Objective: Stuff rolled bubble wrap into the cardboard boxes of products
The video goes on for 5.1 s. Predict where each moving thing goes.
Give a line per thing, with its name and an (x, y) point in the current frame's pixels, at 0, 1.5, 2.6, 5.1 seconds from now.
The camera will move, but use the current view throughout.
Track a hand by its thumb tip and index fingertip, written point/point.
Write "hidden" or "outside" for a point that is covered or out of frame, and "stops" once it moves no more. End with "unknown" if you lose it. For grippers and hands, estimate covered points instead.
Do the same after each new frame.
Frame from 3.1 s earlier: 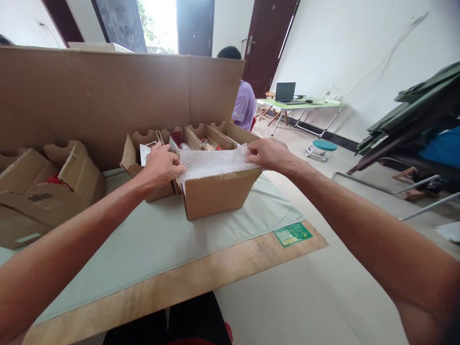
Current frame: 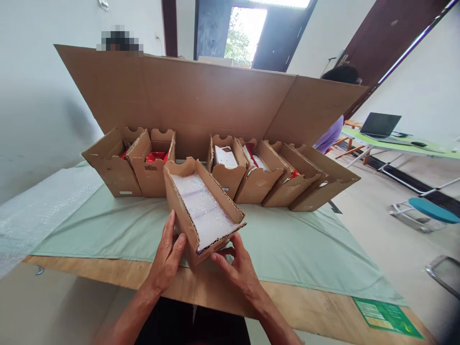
cardboard box of purple-white packs: (201, 213) (194, 167) stops
cardboard box of red packets: (153, 164) (153, 164) (165, 194) (284, 203)
left hand: (182, 234)/(174, 211) (188, 200)/(183, 187) (102, 229)/(98, 216) (182, 248)/(179, 254)
right hand: (213, 251)/(218, 231) (205, 234)/(201, 215) (183, 207)/(180, 212) (290, 247)/(299, 236)

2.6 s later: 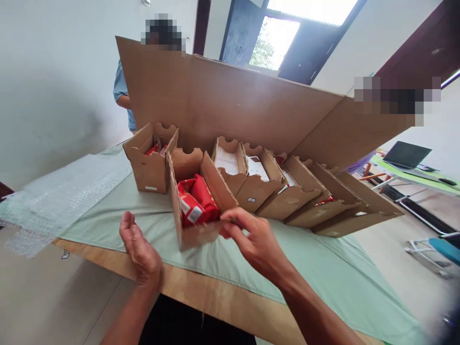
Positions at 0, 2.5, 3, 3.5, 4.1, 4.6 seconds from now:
cardboard box of red packets: (198, 199) (318, 230) stops
clear bubble wrap sheet: hidden (183, 273) (225, 274) (236, 295) (228, 286) (220, 297)
left hand: (136, 226)/(130, 211) (212, 260)/(206, 265) (193, 226)/(190, 214) (205, 216)/(208, 217) (214, 285)/(217, 287) (213, 324)/outside
right hand: (226, 220)/(222, 224) (322, 279)/(330, 267) (291, 307)/(280, 283) outside/(262, 318) outside outside

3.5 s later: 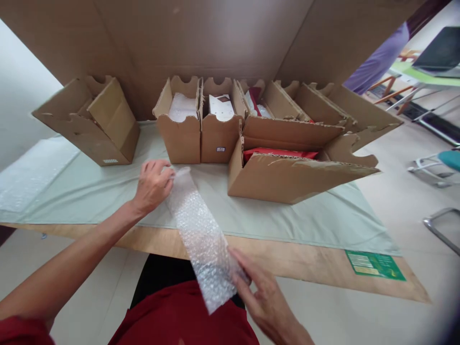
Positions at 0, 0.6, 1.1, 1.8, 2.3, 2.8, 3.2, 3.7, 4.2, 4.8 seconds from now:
clear bubble wrap sheet: (201, 238) (192, 232) (187, 241) (203, 244) (196, 233) (211, 233) (207, 232) (205, 240) (163, 200) (162, 201)
left hand: (170, 175)/(175, 176) (173, 233)/(180, 234) (173, 262)/(174, 277) (186, 277)/(188, 303) (203, 242)/(210, 226) (177, 228)/(173, 203) (167, 221)/(168, 202) (156, 209)/(153, 208) (110, 187)/(101, 169) (141, 200)/(139, 183)
right hand: (235, 273)/(225, 250) (207, 300)/(197, 290) (211, 302)/(206, 290) (241, 235)/(239, 239) (237, 244)/(232, 227) (267, 240)/(273, 218) (261, 237)/(262, 222) (264, 225)/(261, 223) (212, 178)/(202, 163) (179, 195)/(182, 180)

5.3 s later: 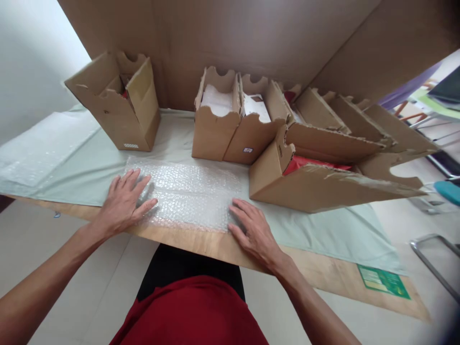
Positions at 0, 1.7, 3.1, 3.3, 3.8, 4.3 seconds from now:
clear bubble wrap sheet: (187, 196) (185, 202) (177, 188) (177, 188) (166, 176) (167, 178)
right hand: (230, 221)/(226, 206) (246, 212)/(247, 203) (177, 252)/(174, 228) (177, 246)/(175, 221) (176, 217)/(170, 197) (181, 207)/(174, 198)

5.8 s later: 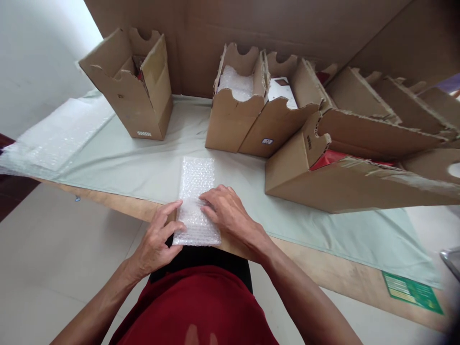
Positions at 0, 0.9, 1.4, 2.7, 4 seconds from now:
cardboard box of red packets: (356, 168) (356, 168) (356, 168) (356, 168) (354, 189)
clear bubble wrap sheet: (197, 201) (197, 189) (197, 196) (222, 244) (349, 159)
left hand: (175, 233)/(184, 231) (184, 208)/(184, 191) (185, 217)/(190, 208) (217, 238)/(211, 201) (320, 197)/(347, 197)
right hand: (205, 206)/(201, 202) (212, 207)/(209, 194) (209, 212)/(201, 206) (229, 251)/(225, 229) (342, 160)/(351, 162)

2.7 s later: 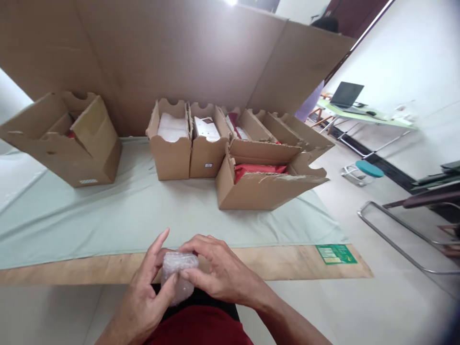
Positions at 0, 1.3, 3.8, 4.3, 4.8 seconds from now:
cardboard box of red packets: (266, 179) (268, 184) (213, 211) (216, 200) (87, 219)
clear bubble wrap sheet: (179, 273) (247, 171) (187, 225) (187, 225) hidden
left hand: (173, 268)/(163, 231) (240, 202)/(254, 198) (190, 258)/(187, 238) unknown
right hand: (183, 277)/(176, 256) (250, 171)/(254, 172) (245, 229)/(246, 216) (242, 227)/(249, 203) (155, 215)/(159, 179)

